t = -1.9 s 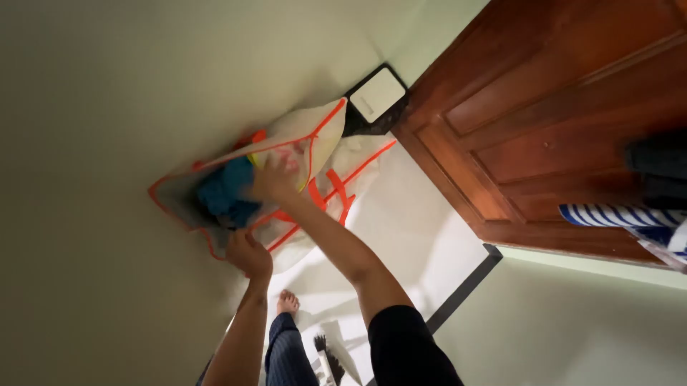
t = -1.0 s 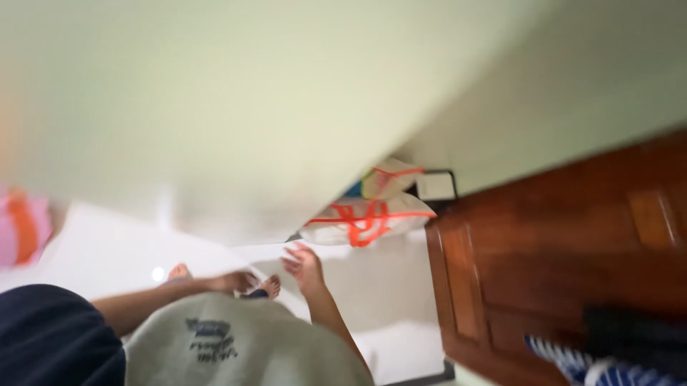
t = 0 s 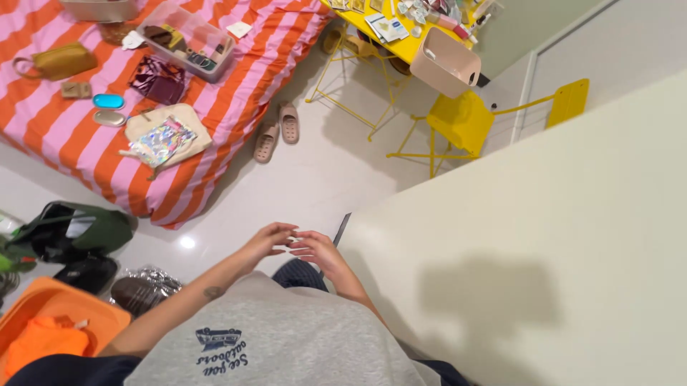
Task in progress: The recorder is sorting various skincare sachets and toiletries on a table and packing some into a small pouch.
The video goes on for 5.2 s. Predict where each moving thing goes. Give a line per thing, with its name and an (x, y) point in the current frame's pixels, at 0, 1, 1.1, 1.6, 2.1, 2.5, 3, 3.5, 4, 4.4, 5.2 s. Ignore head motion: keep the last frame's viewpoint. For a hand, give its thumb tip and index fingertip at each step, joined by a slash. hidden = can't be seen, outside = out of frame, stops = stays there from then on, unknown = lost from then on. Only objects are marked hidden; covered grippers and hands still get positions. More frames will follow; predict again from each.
small foil-lidded capsule pod: hidden (418, 29) (418, 29) (418, 29) (418, 29) (418, 29) (422, 22) (430, 12) (428, 19) (426, 25) outside
left hand: (289, 231)/(295, 228) (352, 73)/(354, 75) (361, 59)/(364, 62) (403, 30)/(406, 27) (412, 17)/(418, 7) (417, 19)/(417, 9) (425, 7)/outside (421, 3)/(417, 4) (415, 23)/(416, 15) outside outside
right hand: (304, 237)/(295, 235) (411, 84)/(405, 82) (421, 89)/(416, 87) (470, 47)/(469, 49) (425, 23)/(424, 9) (426, 27)/(424, 19) (425, 29)/(421, 20) (431, 16)/(425, 16) (420, 33)/(429, 30) (420, 28)/(430, 33) (457, 19)/(457, 20)

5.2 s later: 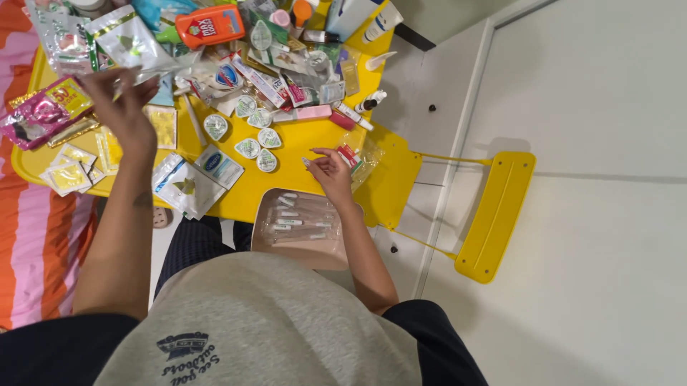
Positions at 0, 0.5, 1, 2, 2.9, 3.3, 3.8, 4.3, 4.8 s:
green and pink hair treatment sachet: (301, 94) (301, 94) (302, 95) (272, 113) (3, 93) (85, 112) (64, 108) (78, 116) (78, 116)
red and white stain remover box: (261, 81) (261, 81) (261, 81) (261, 81) (261, 81) (261, 81) (258, 81) (255, 72) (318, 141)
small clear-wrapped applicator: (159, 68) (253, 159) hidden hidden hidden hidden hidden hidden hidden
left hand: (131, 77)/(123, 73) (263, 162)/(256, 148) (306, 120)/(315, 82) (262, 143)/(261, 127) outside (70, 129)/(24, 110) (107, 118)/(68, 85) (238, 139)/(236, 115) (255, 138)/(257, 125)
right hand: (309, 164)/(313, 152) (345, 216)/(344, 205) (359, 210)/(375, 194) (290, 125)/(280, 121) (167, 147)/(158, 129) (189, 137)/(186, 119) (266, 100)/(291, 74) (265, 94)/(272, 65) (335, 152)/(318, 137)

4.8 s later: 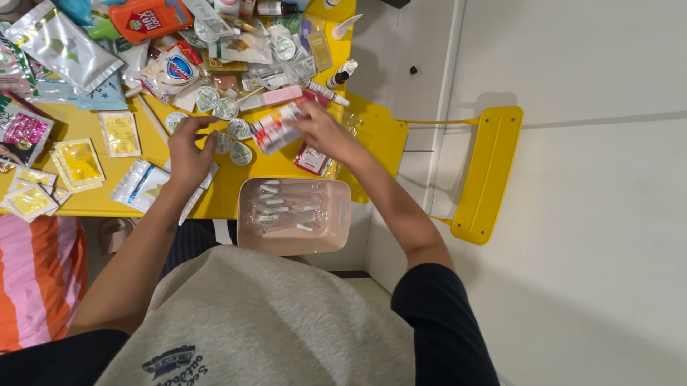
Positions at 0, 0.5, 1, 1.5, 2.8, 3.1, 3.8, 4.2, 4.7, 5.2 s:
red and white stain remover box: (279, 127) (285, 144) (280, 140) stops
thin white long-handled swab: hidden hidden hidden (229, 105) (254, 107) (282, 166) (344, 168) (379, 64) (365, 61) (372, 69)
clear-wrapped white stick: hidden hidden hidden hidden hidden hidden (224, 77) (227, 73) (209, 91) (286, 201)
left hand: (214, 132)/(213, 118) (235, 112)/(237, 91) (233, 80)/(234, 60) (224, 114)/(226, 97) (215, 107)/(229, 89) (221, 104)/(227, 91) (210, 95)/(222, 90) (204, 77)/(206, 73) (151, 62)/(145, 65) (252, 166)/(255, 161)
right hand: (305, 135)/(283, 121) (293, 133)/(287, 120) (296, 70)/(297, 57) (333, 194)/(325, 180) (287, 121)/(271, 108) (319, 176)/(318, 147) (349, 173)/(349, 156) (396, 84)/(398, 81) (377, 81)/(377, 73) (383, 96)/(384, 88)

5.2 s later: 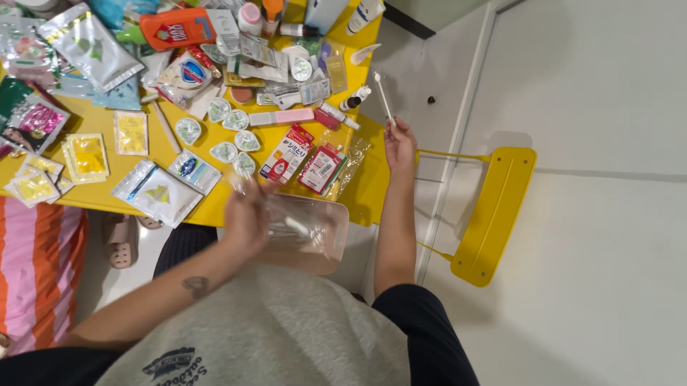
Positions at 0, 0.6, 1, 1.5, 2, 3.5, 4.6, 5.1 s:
thin white long-handled swab: (384, 99) (331, 108) (216, 132) (147, 132) (149, 129) hidden hidden hidden
clear-wrapped white stick: (281, 218) (296, 234) (296, 234) hidden hidden hidden hidden hidden
large silver sachet with green leaf: (91, 48) (91, 48) (91, 48) (91, 48) (91, 48) (132, 186) (157, 197) (157, 197)
light blue wet wipe packet: (114, 94) (114, 94) (114, 94) (114, 94) (114, 94) (99, 64) (94, 110) outside
flat white packet with black print: hidden hidden hidden hidden hidden hidden (139, 78) (92, 124)
left hand: (253, 180)/(256, 176) (265, 180)/(274, 173) (232, 139)/(241, 135) (149, 154)/(135, 140) (128, 88)/(98, 79) (135, 184)/(81, 163) (82, 120)/(79, 106) outside
right hand: (393, 125)/(396, 117) (355, 133)/(356, 125) (257, 152)/(260, 141) (158, 128)/(172, 117) (181, 133)/(194, 123) (92, 100)/(126, 73) (143, 108)/(141, 98) (95, 102)/(93, 108)

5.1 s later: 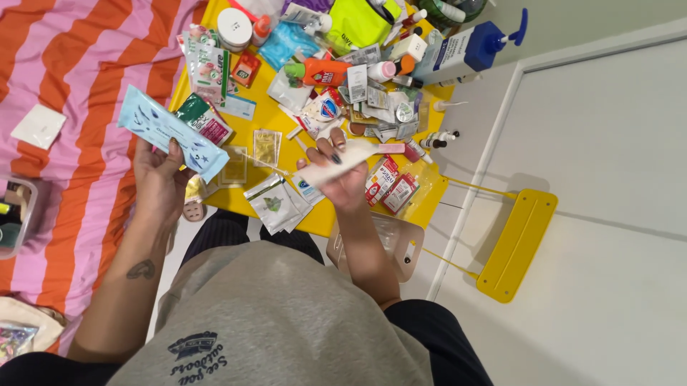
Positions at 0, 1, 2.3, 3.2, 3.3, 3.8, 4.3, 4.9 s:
light blue wet wipe packet: (173, 133) (114, 144) (74, 154) (89, 126) stops
flat white packet with black print: (338, 162) (314, 156) (311, 147) (273, 188) (276, 194) (206, 192) (74, 273) (16, 276)
left hand: (180, 144)/(168, 122) (126, 153)/(109, 146) (46, 170)/(55, 170) (238, 240)/(233, 228) (254, 254)/(250, 241) (194, 259)/(193, 255) (59, 308)/(58, 302) (56, 305)/(41, 301)
right hand: (347, 147)/(342, 150) (316, 162)/(322, 136) (311, 148)/(301, 131) (263, 213)/(261, 185) (272, 224)/(270, 192) (294, 264)/(282, 230) (167, 337)/(147, 312) (158, 359)/(148, 330)

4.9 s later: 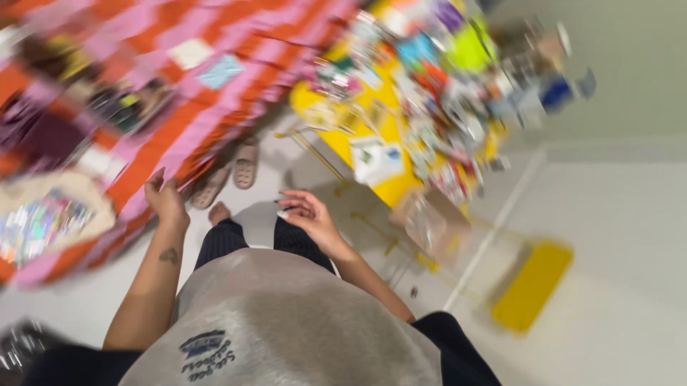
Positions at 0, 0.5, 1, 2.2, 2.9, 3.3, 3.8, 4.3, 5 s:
Safeguard soap packet: (421, 103) (421, 103) (428, 97) (377, 87) (386, 79) (387, 73) hidden hidden (376, 76)
plain white flat packet: hidden hidden hidden (428, 92) (470, 97) (432, 103) (416, 98) (406, 102) (404, 101)
small silver sachet with green leaf: (401, 80) (401, 80) (401, 80) (401, 80) (401, 80) (401, 80) (401, 74) (398, 74) (349, 154)
left hand: (174, 179)/(161, 173) (390, 119)/(391, 104) (421, 115)/(424, 89) (390, 94)/(378, 81) (395, 93)/(391, 62) (402, 90)/(401, 71) (408, 80)/(400, 58) (400, 70)/(397, 59) (356, 161)/(340, 149)
right hand: (286, 217)/(284, 194) (428, 171)/(435, 156) (435, 184)/(435, 175) (407, 109)/(428, 88) (474, 114)/(477, 106) (435, 116)/(436, 110) (410, 114)/(423, 92) (402, 119)/(419, 104) (420, 98)/(429, 90)

